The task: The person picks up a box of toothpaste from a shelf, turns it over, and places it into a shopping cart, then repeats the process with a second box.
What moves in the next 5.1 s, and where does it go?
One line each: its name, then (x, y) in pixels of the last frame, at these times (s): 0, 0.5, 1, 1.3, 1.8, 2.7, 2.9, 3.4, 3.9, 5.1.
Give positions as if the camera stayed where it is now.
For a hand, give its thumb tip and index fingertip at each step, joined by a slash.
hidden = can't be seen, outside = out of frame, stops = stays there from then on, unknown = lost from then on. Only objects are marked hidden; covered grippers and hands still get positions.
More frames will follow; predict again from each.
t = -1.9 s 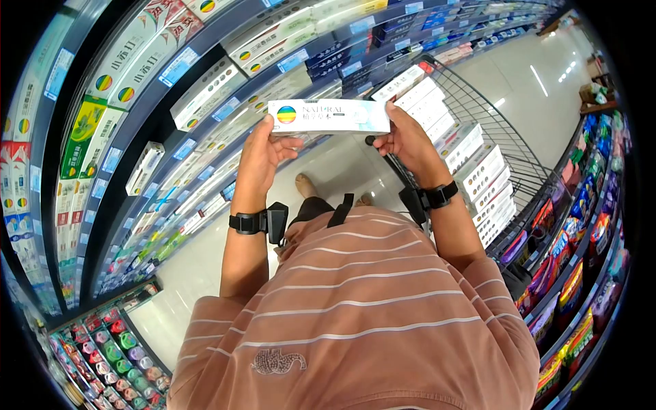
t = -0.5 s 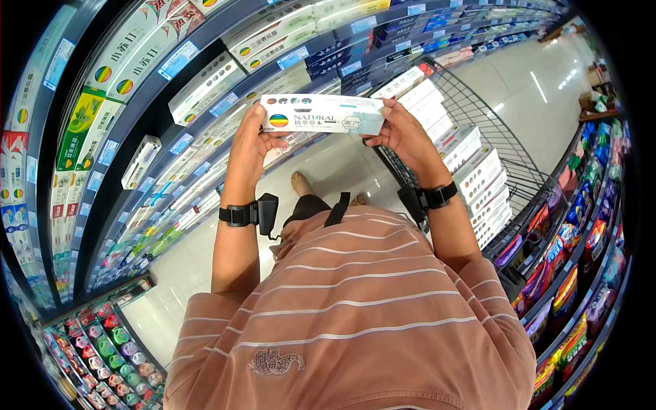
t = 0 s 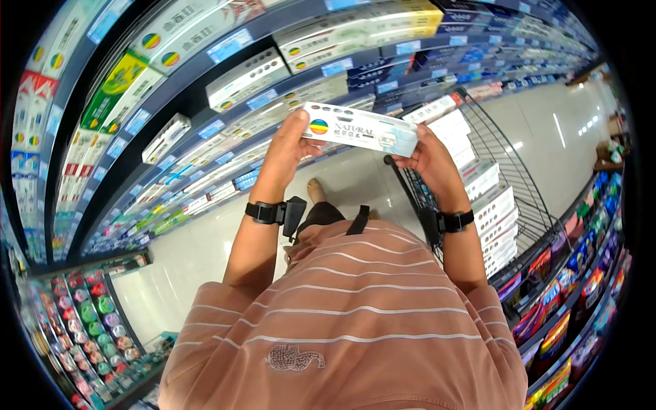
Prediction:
white and pale blue Natural toothpaste box: (360, 129) (335, 140) (311, 144) (290, 135) (260, 130) (252, 110) (250, 109) (247, 101) (245, 91) (244, 84)
white and pale blue Natural toothpaste box: (249, 84) (249, 84) (249, 84) (249, 84) (249, 84) (249, 84) (249, 84) (249, 84) (245, 75) (244, 70)
left hand: (302, 113)/(317, 114) (275, 134)/(290, 133) (253, 142)/(271, 146) (236, 137)/(254, 140) (221, 144)/(228, 137) (226, 138)/(220, 122) (224, 133)/(218, 118) (221, 126)/(214, 112) (218, 118)/(211, 106) (220, 107)/(210, 98)
right hand: (421, 129)/(404, 129) (397, 124)/(380, 129) (370, 128)/(356, 132) (344, 117)/(334, 121) (306, 113)/(302, 112) (284, 96)/(291, 89) (286, 97)/(291, 90) (282, 89)/(284, 79) (276, 86)/(283, 76) (262, 85)/(278, 77)

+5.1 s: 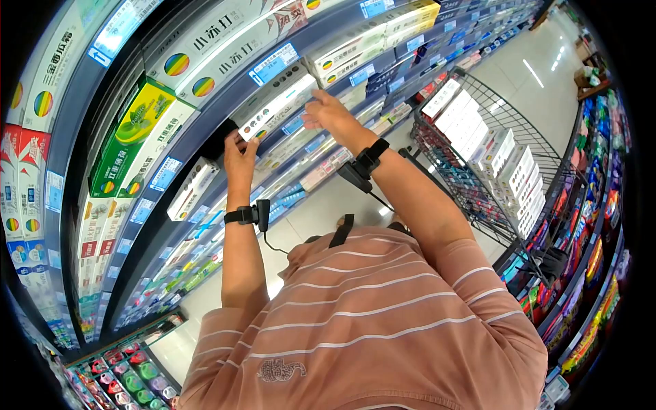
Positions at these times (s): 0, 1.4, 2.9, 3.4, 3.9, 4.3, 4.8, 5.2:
white and pale blue Natural toothpaste box: (278, 109) (274, 108) (317, 150) (289, 146) (280, 129) (267, 115) stops
left hand: (254, 139)/(237, 132) (256, 138)/(235, 131) (268, 134)/(280, 130) (242, 143)/(250, 132) (254, 156)/(247, 147) (250, 145)/(236, 137) (246, 143)/(231, 132) (242, 142)/(233, 131)
right hand: (305, 105)/(311, 95) (328, 129)/(324, 127) (342, 145)/(314, 160) (347, 118)/(323, 131) (328, 101)/(318, 99) (338, 118)/(330, 121) (448, 158)/(436, 153) (479, 182)/(466, 175)

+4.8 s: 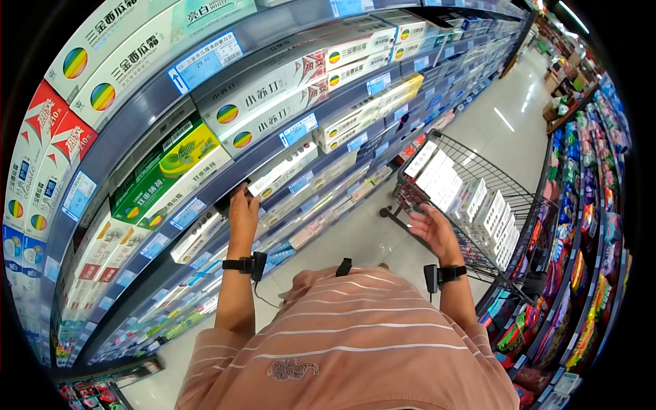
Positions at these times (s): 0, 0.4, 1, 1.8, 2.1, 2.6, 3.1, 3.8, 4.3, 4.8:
white and pale blue Natural toothpaste box: (284, 171) (284, 170) (294, 166) (299, 165) stops
white and green toothpaste box with red stripe: hidden hidden hidden (491, 210) (491, 210) (491, 210) (486, 203) (469, 178) (449, 179) (429, 176)
left hand: (258, 196)/(245, 184) (254, 195)/(246, 185) (270, 143)/(260, 133) (289, 159)/(271, 164) (362, 190)/(351, 174) (444, 198)/(435, 182) (431, 198)/(424, 184) (452, 155)/(441, 155) (431, 162)/(431, 164) (404, 171)/(405, 171)
right hand: (431, 208)/(420, 206) (457, 225)/(446, 221) (446, 236)/(437, 234) (454, 233)/(447, 234) (485, 227)/(482, 228) (483, 218)/(493, 220) (481, 212)/(489, 215) (498, 195)/(484, 188) (482, 183)/(467, 183) (466, 173)/(455, 178)

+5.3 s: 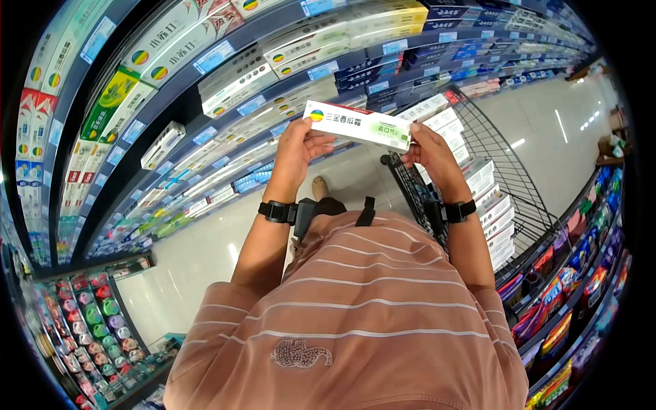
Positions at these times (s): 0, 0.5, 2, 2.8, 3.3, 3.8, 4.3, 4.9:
white and green toothpaste box with red stripe: (358, 126) (332, 129) (325, 158) (334, 140) (335, 125) (334, 123) (324, 91) (316, 62)
left hand: (307, 120)/(318, 121) (282, 131)/(295, 127) (275, 163)/(286, 156) (287, 149)/(293, 146) (285, 136)/(288, 129) (290, 138)/(282, 123) (280, 102)/(276, 94) (280, 84)/(271, 67)
right hand: (414, 125)/(402, 132) (387, 119)/(377, 130) (379, 146)/(371, 158) (387, 127)/(377, 121) (387, 118)/(376, 118) (383, 114)/(371, 105) (375, 83)/(364, 77) (339, 50)/(328, 57)

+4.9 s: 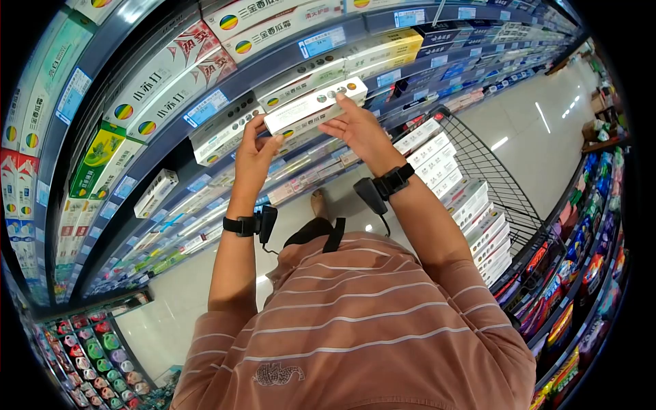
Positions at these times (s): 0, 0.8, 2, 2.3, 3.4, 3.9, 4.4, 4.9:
white and green toothpaste box with red stripe: (315, 108) (306, 92) (294, 95) (290, 91) (294, 87) stops
left hand: (280, 136)/(267, 116) (278, 88)/(268, 83) (272, 81)/(262, 76) (268, 80)/(252, 70) (282, 99)/(257, 96) (281, 99)/(255, 96) (281, 97)/(258, 104) (277, 98)/(252, 94)
right hand: (340, 96)/(326, 101) (323, 84)/(317, 93) (309, 82)/(305, 91) (308, 75)/(308, 88) (317, 67)/(316, 84) (317, 66)/(319, 88) (319, 74)/(317, 89) (346, 111)/(339, 119)

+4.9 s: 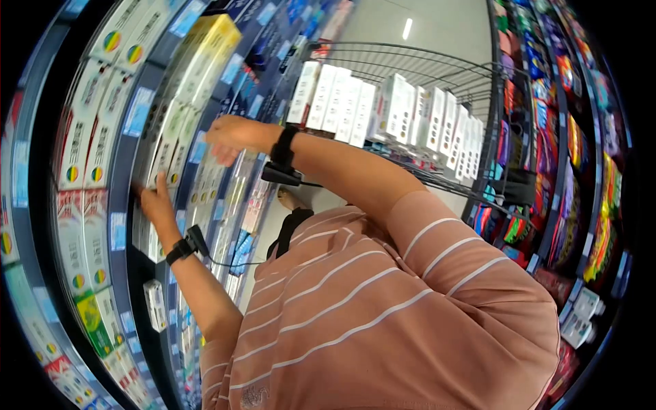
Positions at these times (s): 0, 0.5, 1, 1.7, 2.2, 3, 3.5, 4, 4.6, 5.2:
white and green toothpaste box with red stripe: (391, 105) (391, 105) (391, 105) (391, 105) (391, 105) (391, 103) (389, 100) (383, 97) (321, 107) (269, 161)
left hand: (161, 171)/(146, 182) (215, 172)/(191, 166) (307, 160)/(293, 146) (313, 170)/(302, 159) (312, 173)/(300, 162) (298, 179)/(287, 170) (299, 183)/(287, 173) (305, 176)/(294, 167) (302, 150)/(296, 138) (238, 204)/(250, 202)
right hand: (205, 138)/(211, 145) (380, 138)/(373, 143) (433, 150)/(432, 145) (424, 150)/(429, 143) (417, 139)/(423, 132) (383, 125)/(403, 118) (380, 124)/(400, 117) (385, 114)/(384, 119) (323, 139)/(322, 138) (300, 110)/(297, 124)

